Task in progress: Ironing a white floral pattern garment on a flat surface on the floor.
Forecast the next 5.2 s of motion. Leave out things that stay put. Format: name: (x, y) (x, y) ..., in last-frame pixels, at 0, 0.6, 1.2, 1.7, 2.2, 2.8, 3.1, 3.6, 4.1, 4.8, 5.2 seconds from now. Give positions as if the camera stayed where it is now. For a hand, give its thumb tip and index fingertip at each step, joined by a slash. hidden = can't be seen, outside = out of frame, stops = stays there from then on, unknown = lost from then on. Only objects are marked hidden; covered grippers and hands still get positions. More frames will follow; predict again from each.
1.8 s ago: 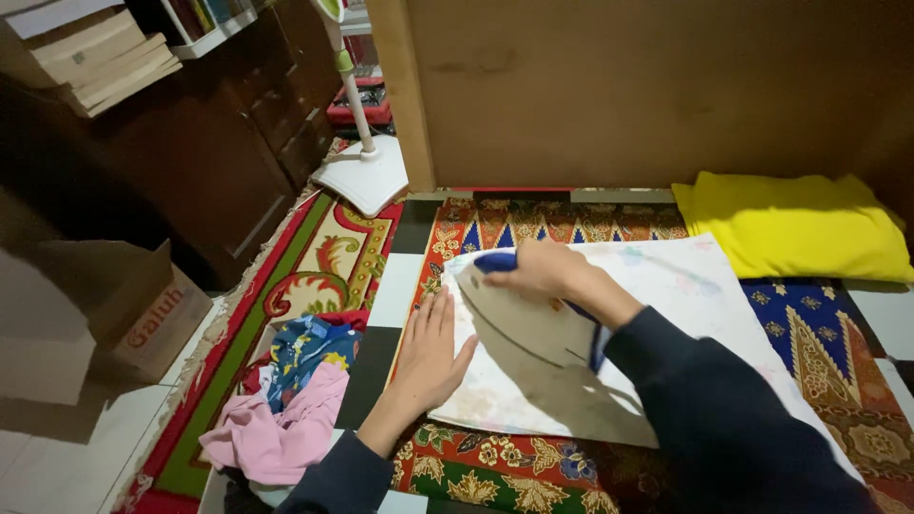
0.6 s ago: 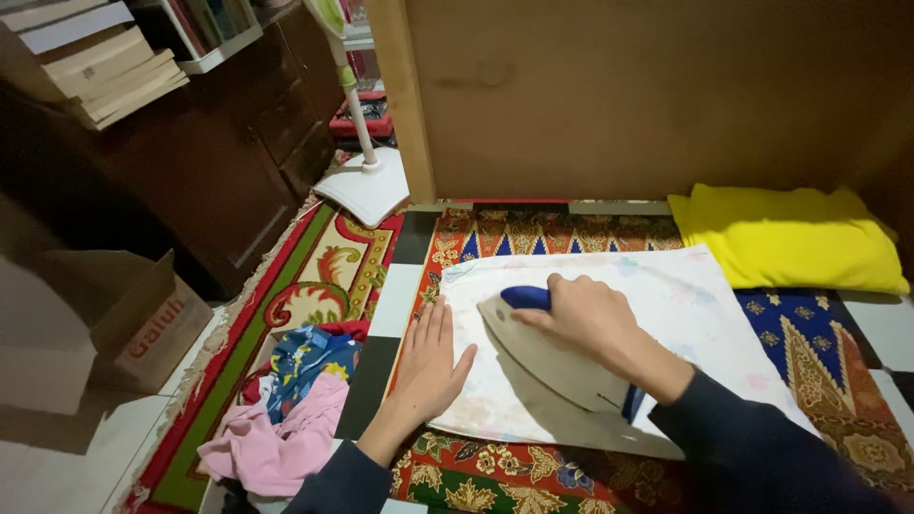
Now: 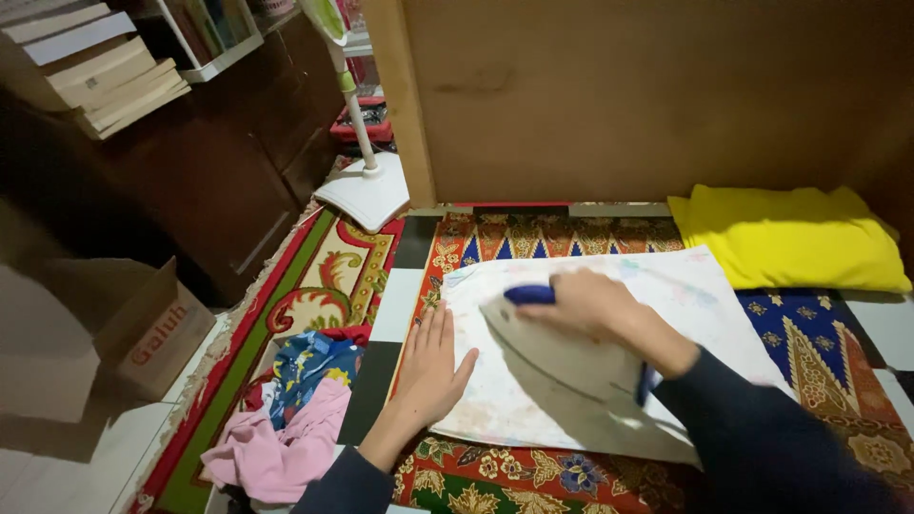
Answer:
white and blue clothes iron: (568, 344) (584, 299) (621, 412) (590, 301) (654, 405) (682, 287) (709, 313) (792, 439) (689, 449) (843, 486) (680, 449)
left hand: (474, 352)/(445, 308) (473, 352)/(444, 308) (469, 348)/(444, 308) (469, 349)/(444, 308) (469, 350)/(444, 308) (587, 396)/(577, 346) (585, 394)/(574, 343) (572, 404)/(564, 349) (545, 410)/(543, 360) (518, 413)/(515, 361) (456, 399)/(439, 349)
right hand: (522, 313)/(563, 307) (546, 265)/(590, 270) (572, 403)/(594, 384) (545, 273)/(585, 263) (606, 378)/(632, 367) (649, 240)/(703, 244) (676, 260)/(728, 266) (759, 425)/(771, 421) (662, 455)/(674, 443) (800, 471)/(826, 481) (643, 447)/(659, 436)

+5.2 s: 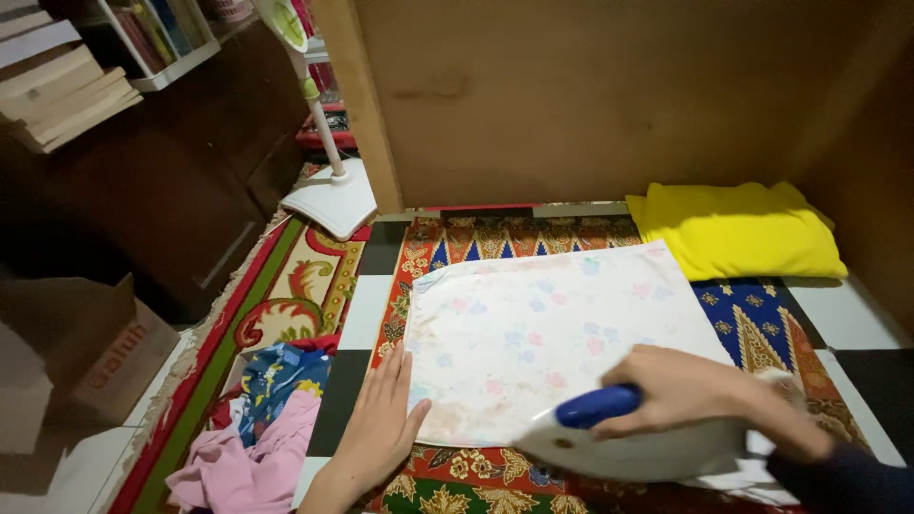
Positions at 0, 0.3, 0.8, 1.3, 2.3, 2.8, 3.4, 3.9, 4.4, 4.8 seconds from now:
white and blue clothes iron: (638, 434) (540, 417) (533, 376) (534, 333) (449, 321) (457, 361) (521, 406) (518, 321) (600, 311) (673, 322)
left hand: (424, 402)/(405, 354) (418, 399)/(397, 353) (415, 398)/(398, 353) (413, 397)/(395, 354) (406, 391)/(393, 353) (394, 387)/(390, 358) (410, 357)/(406, 324) (469, 295)/(458, 270) stops
right hand: (603, 435)/(620, 423) (494, 414)/(525, 392) (491, 360)/(507, 348) (494, 308)/(517, 289) (428, 255)/(443, 243) (424, 298)/(437, 277) (483, 354)/(481, 324) (488, 264)/(500, 246) (580, 251)/(592, 235) (657, 256)/(672, 236)

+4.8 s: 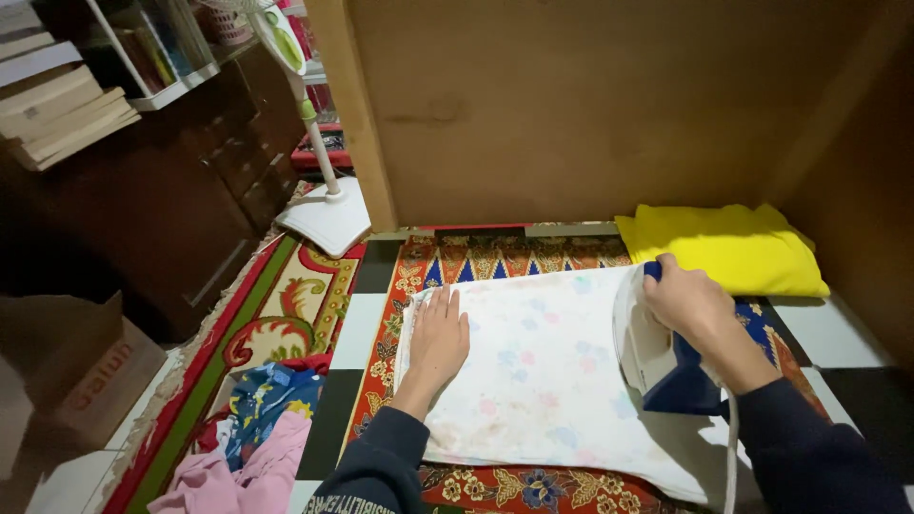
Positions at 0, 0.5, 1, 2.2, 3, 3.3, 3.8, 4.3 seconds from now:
white and blue clothes iron: (665, 343) (684, 325) (743, 454) (683, 463) (716, 415) (682, 334) (673, 352) (640, 343)
right hand: (648, 278)/(662, 258) (665, 266)/(676, 246) (717, 451)/(661, 389) (647, 453)/(597, 411) (670, 362)/(661, 328) (652, 275)/(660, 258) (638, 293)/(639, 283) (606, 286)/(613, 277)

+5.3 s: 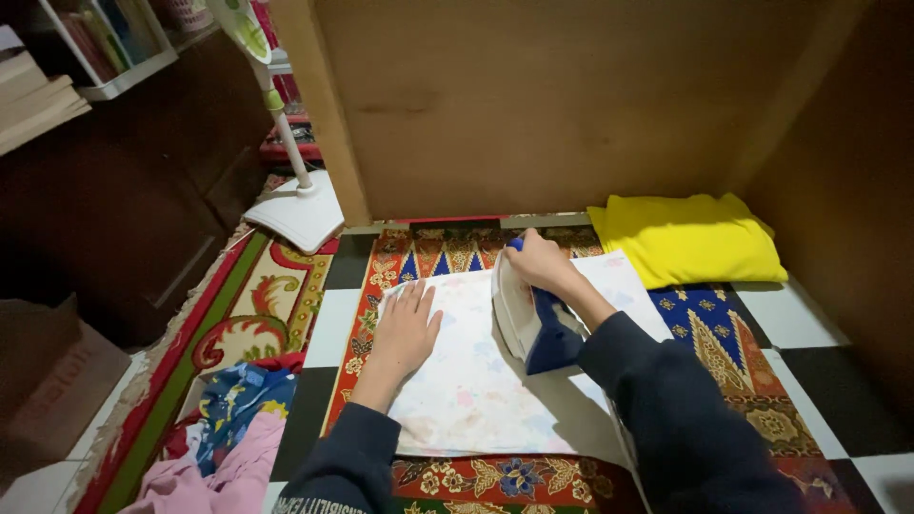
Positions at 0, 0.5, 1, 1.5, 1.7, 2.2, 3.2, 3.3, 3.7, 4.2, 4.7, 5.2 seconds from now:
white and blue clothes iron: (534, 313) (511, 378) (475, 351) (431, 331) (432, 334) (486, 407) (494, 436) (472, 439) (507, 435) (476, 414) (466, 416) (440, 414)
left hand: (438, 313)/(427, 286) (401, 303)/(391, 283) (377, 296)/(381, 282) (385, 301)/(381, 281) (383, 303)/(380, 280) (382, 303)/(383, 283) (391, 314)/(399, 299) (390, 313)/(399, 298) (390, 313)/(400, 300) (389, 313)/(399, 300) (386, 312)/(396, 298) (365, 292)/(380, 284)
right hand: (509, 249)/(526, 250) (466, 317)/(474, 302) (428, 294)/(438, 283) (399, 269)/(421, 267) (394, 272)/(415, 269) (437, 383)/(419, 353) (458, 447)/(424, 417) (437, 450)/(405, 419) (457, 435)/(436, 397) (426, 413)/(411, 378) (420, 411)/(405, 377) (389, 411)/(374, 379)

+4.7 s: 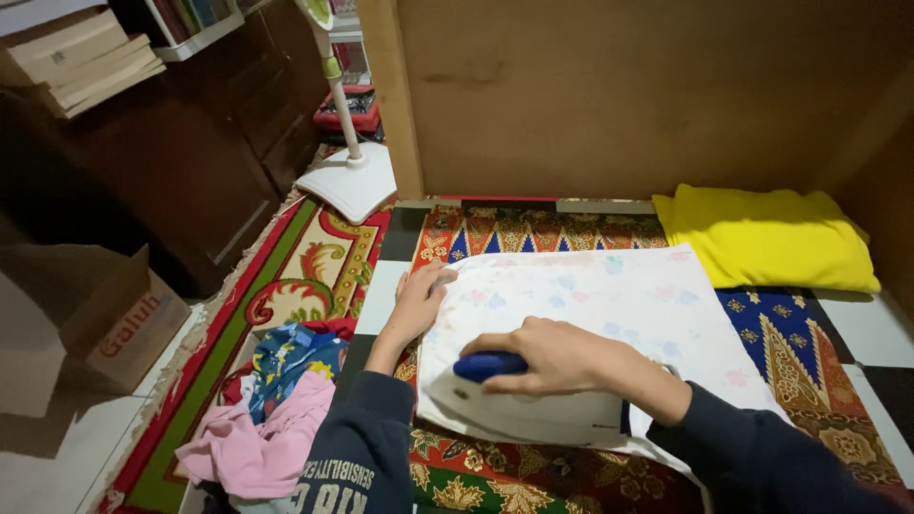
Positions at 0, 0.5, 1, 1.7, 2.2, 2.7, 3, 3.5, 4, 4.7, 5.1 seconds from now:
white and blue clothes iron: (528, 400) (501, 395) (528, 391) (511, 367) (524, 361) (520, 352) (540, 405) (651, 441) (801, 452) (657, 292) (663, 374)
left hand: (442, 288)/(452, 276) (424, 267)/(438, 261) (426, 268)/(440, 262) (424, 268)/(439, 263) (425, 269)/(440, 264) (435, 279)/(440, 263) (439, 288)/(443, 265) (484, 338)/(499, 291) (494, 367)/(455, 317) stops
right hand: (483, 389)/(467, 354) (452, 385)/(437, 352) (481, 366)/(475, 331) (467, 332)/(469, 304) (475, 321)/(484, 295) (474, 314)/(480, 293) (499, 399)/(477, 367) (600, 428)/(576, 385) (757, 396)/(769, 365) (638, 243)/(649, 217) (633, 309)/(636, 278)

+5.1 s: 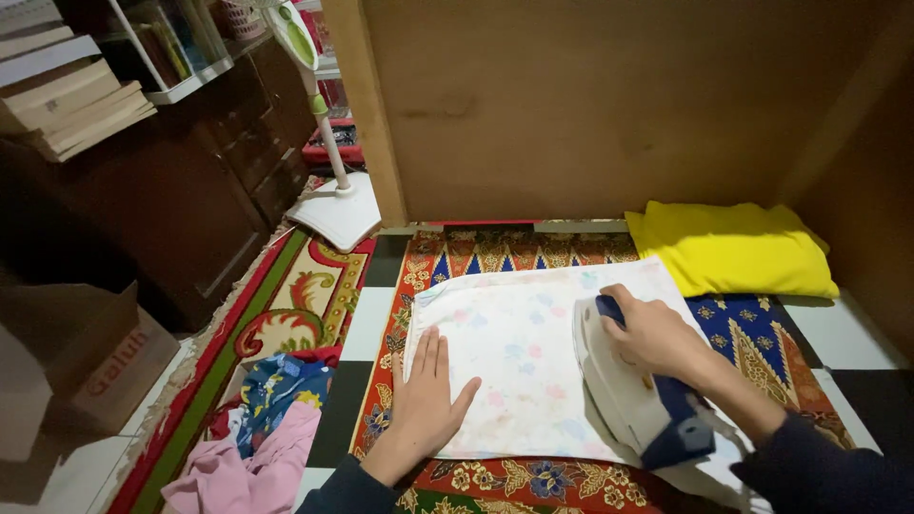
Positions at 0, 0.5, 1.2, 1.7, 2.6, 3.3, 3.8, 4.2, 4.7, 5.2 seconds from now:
white and blue clothes iron: (638, 383) (565, 328) (482, 329) (463, 348) (451, 407) (469, 341) (519, 411) (516, 325) (558, 395) (561, 322)
left hand: (474, 382)/(437, 337) (473, 381)/(436, 336) (436, 366)/(411, 329) (415, 356)/(402, 329) (409, 347)/(405, 333) (419, 364)/(423, 332) (440, 333)/(447, 318) (469, 328)/(468, 298) (475, 323)/(468, 296) (478, 326)/(470, 298)
right hand: (606, 321)/(607, 290) (538, 274)/(544, 253) (455, 273)/(465, 261) (438, 294)/(449, 277) (423, 339)/(442, 320) (451, 280)/(460, 266) (490, 348)/(496, 322) (497, 263)/(503, 253) (526, 330)/(530, 304) (546, 269)/(550, 254)

